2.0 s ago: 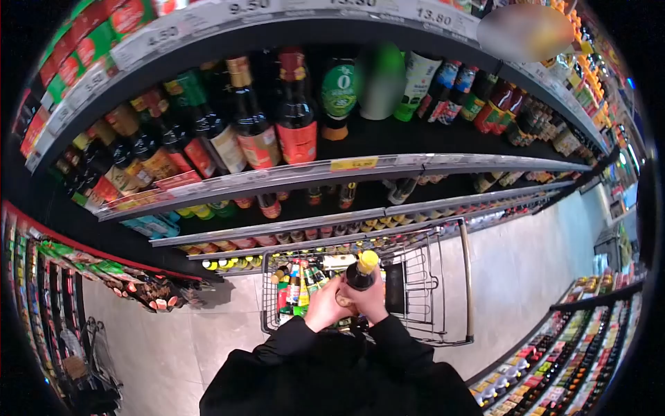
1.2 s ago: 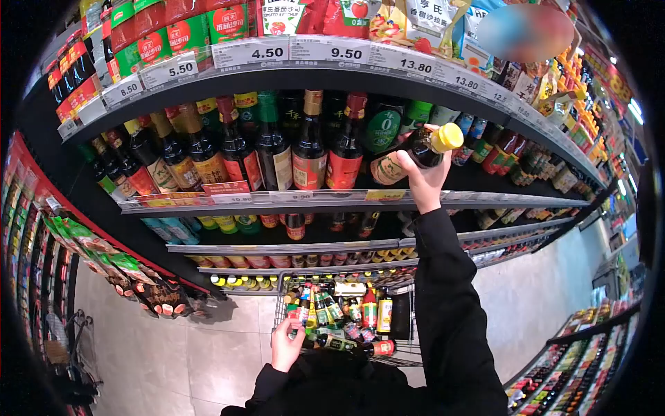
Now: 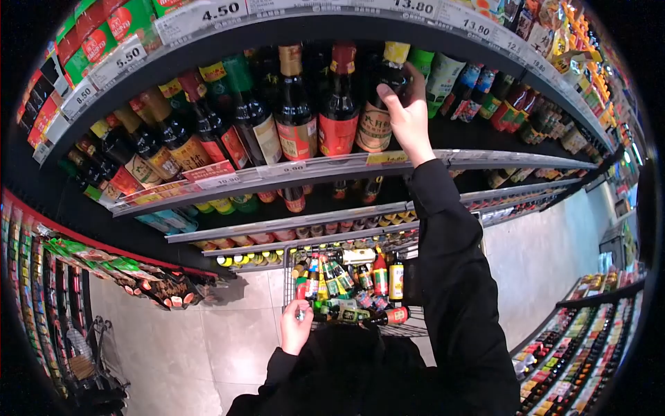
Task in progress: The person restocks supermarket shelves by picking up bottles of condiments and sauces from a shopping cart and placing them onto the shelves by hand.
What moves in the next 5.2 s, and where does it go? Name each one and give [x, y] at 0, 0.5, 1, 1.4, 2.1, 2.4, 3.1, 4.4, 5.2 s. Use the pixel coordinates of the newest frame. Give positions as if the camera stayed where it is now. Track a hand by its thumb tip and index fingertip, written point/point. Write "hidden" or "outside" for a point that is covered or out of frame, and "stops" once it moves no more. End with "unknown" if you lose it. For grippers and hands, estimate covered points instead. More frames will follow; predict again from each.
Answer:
small dark bottle with gold neck wrap: hidden hidden hidden hidden [401, 237] [464, 129] [414, 116] stops
left hand: [309, 309]/[306, 304] [310, 302]/[305, 297] [304, 271]/[303, 262] [310, 271]/[306, 267] [361, 289]/[351, 259] [332, 309]/[329, 302] [317, 310]/[314, 307] [331, 325]/[326, 316] [334, 314]/[327, 305]
right hand: [379, 86]/[401, 65] [397, 291]/[399, 288] [407, 323]/[408, 323] [406, 324]/[407, 323] [378, 243]/[391, 229] [437, 130]/[457, 113] [400, 116]/[408, 99] [418, 350]/[417, 345] [414, 321]/[412, 316]

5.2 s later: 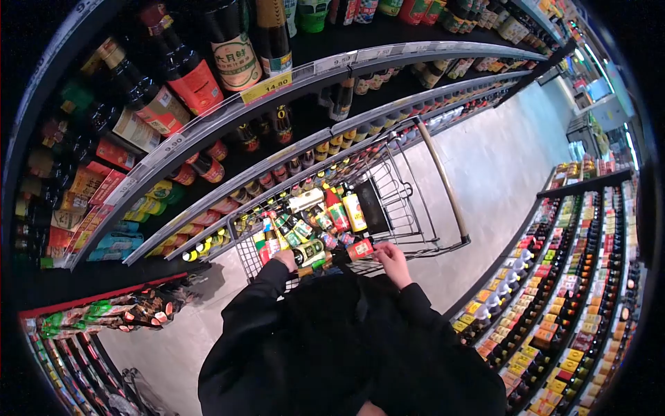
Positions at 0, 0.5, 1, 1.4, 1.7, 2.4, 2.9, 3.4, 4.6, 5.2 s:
soy sauce bottle with pale green label and cap: [306, 253] [299, 257] [370, 135] [358, 7] [320, 5] [310, 12] stops
small dark bottle with gold neck wrap: [314, 267] [314, 267] [314, 267] [314, 267] [314, 267] [314, 267] [314, 267] [314, 267] [347, 225] [399, 34]
left hand: [299, 268]/[290, 261] [283, 273]/[276, 267] [275, 268]/[263, 247] [279, 292]/[271, 280] [275, 294]/[268, 284] [276, 282]/[270, 273] [274, 269]/[268, 262] [280, 283]/[275, 270] [351, 249]/[339, 237] [354, 248]/[349, 240]
right hand: [377, 252]/[374, 247] [316, 263]/[301, 233] [334, 154]/[339, 120] [312, 33]/[333, 11] [295, 35]/[311, 10] [291, 39]/[306, 17] [367, 236]/[368, 234] [371, 254]/[374, 256] [365, 234]/[361, 209] [399, 36]/[410, 16]

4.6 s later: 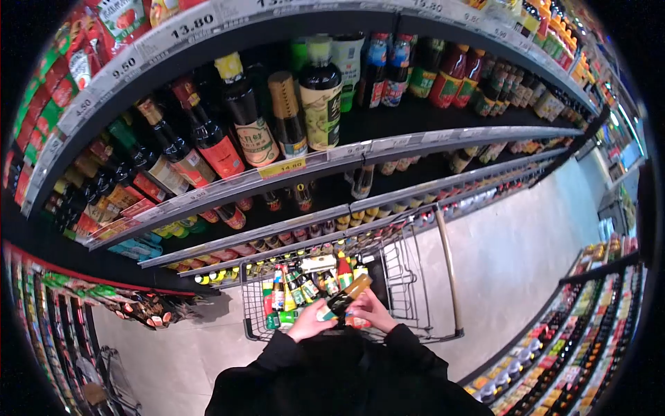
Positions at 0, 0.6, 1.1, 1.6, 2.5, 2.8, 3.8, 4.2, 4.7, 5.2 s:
small dark bottle with gold neck wrap: [343, 298] [407, 132] [364, 101] [355, 105] stops
tall dark bottle with red label: [356, 321] [356, 321] [356, 321] [356, 321] [356, 321] [351, 321] [357, 315] [390, 330] [421, 255] [436, 90]
left hand: [336, 323]/[330, 309] [336, 323]/[335, 315] [313, 331]/[312, 324] [310, 329]/[308, 321] [301, 317]/[295, 310] [336, 323]/[334, 312] [355, 327]/[360, 306] [400, 343]/[408, 327] [390, 344]/[392, 334] [346, 352]/[344, 346]
right hand: [354, 312]/[358, 288] [397, 138]/[414, 114] [355, 95]/[362, 77] [347, 101]/[348, 90] [386, 329]/[389, 329] [386, 328]/[389, 329] [385, 333]/[388, 332] [411, 319]/[388, 330] [426, 270]/[425, 240] [410, 104]/[440, 84]

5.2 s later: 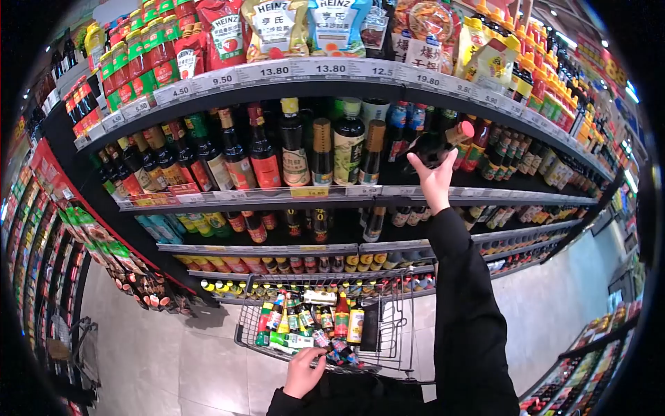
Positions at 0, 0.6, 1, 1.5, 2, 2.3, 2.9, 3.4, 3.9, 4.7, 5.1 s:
tall dark bottle with red label: [434, 148] [398, 147] stops
wire shopping cart: [330, 322] [330, 322] [331, 323] [334, 322] [335, 323] [343, 326] [382, 327] [411, 324] [424, 320] [432, 316] [438, 311]
left hand: [324, 358]/[324, 352] [306, 359]/[305, 354] [314, 361]/[310, 355] [322, 366]/[318, 371] [327, 366]/[327, 369] [340, 368]/[337, 371] [346, 371]/[331, 371] [335, 357]/[309, 354] [348, 345]/[334, 335] [366, 344]/[343, 331] [376, 339]/[364, 319]
right hand: [411, 156]/[437, 143] [387, 156]/[402, 139] [395, 165]/[411, 144] [426, 336]/[451, 311] [439, 342]/[451, 320] [449, 341]/[461, 319] [481, 341]/[492, 321] [477, 343]/[492, 332] [480, 344]/[492, 329] [493, 328]/[502, 318] [496, 322]/[503, 316]

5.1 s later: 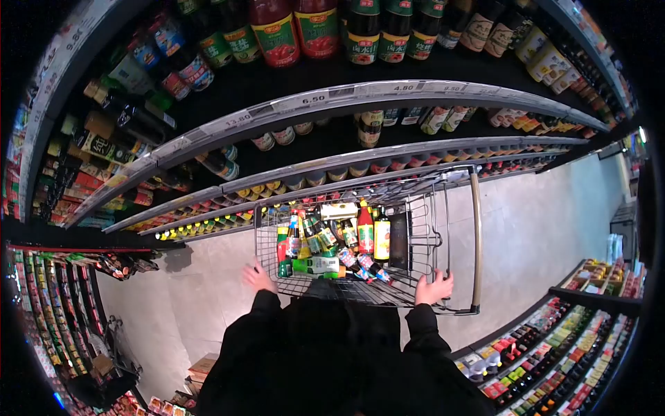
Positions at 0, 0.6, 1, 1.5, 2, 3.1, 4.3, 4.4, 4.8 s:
red-capped bottle with blue and pink label: [293, 237] [294, 230] [293, 233] [298, 235] [194, 206] [178, 77] [155, 100] stops
left hand: [273, 281]/[254, 260] [299, 225]/[286, 218] [302, 225]/[291, 218] [302, 238]/[300, 230] [159, 245]/[139, 228] [175, 75]/[126, 75] [277, 193]/[272, 195] [301, 227]/[296, 222] [305, 276]/[304, 256]

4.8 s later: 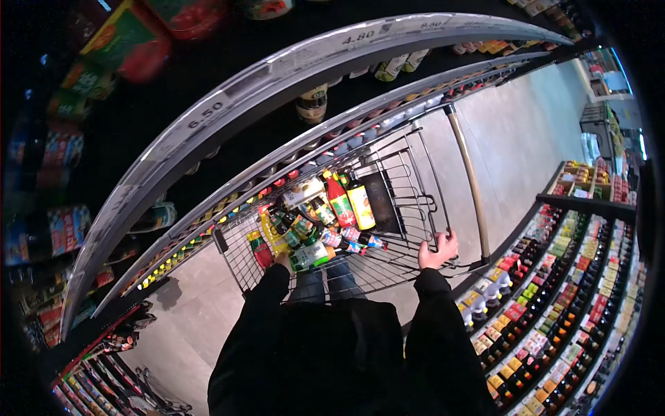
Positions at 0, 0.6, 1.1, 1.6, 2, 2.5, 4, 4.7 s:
white squeeze tube with green cap: [306, 256] [306, 258] [293, 256] [99, 209] [83, 139] [95, 129] [106, 127] [112, 126]
left hand: [295, 274]/[285, 253] [301, 280]/[292, 260] [290, 319]/[266, 278] [156, 392]/[76, 317] unknown

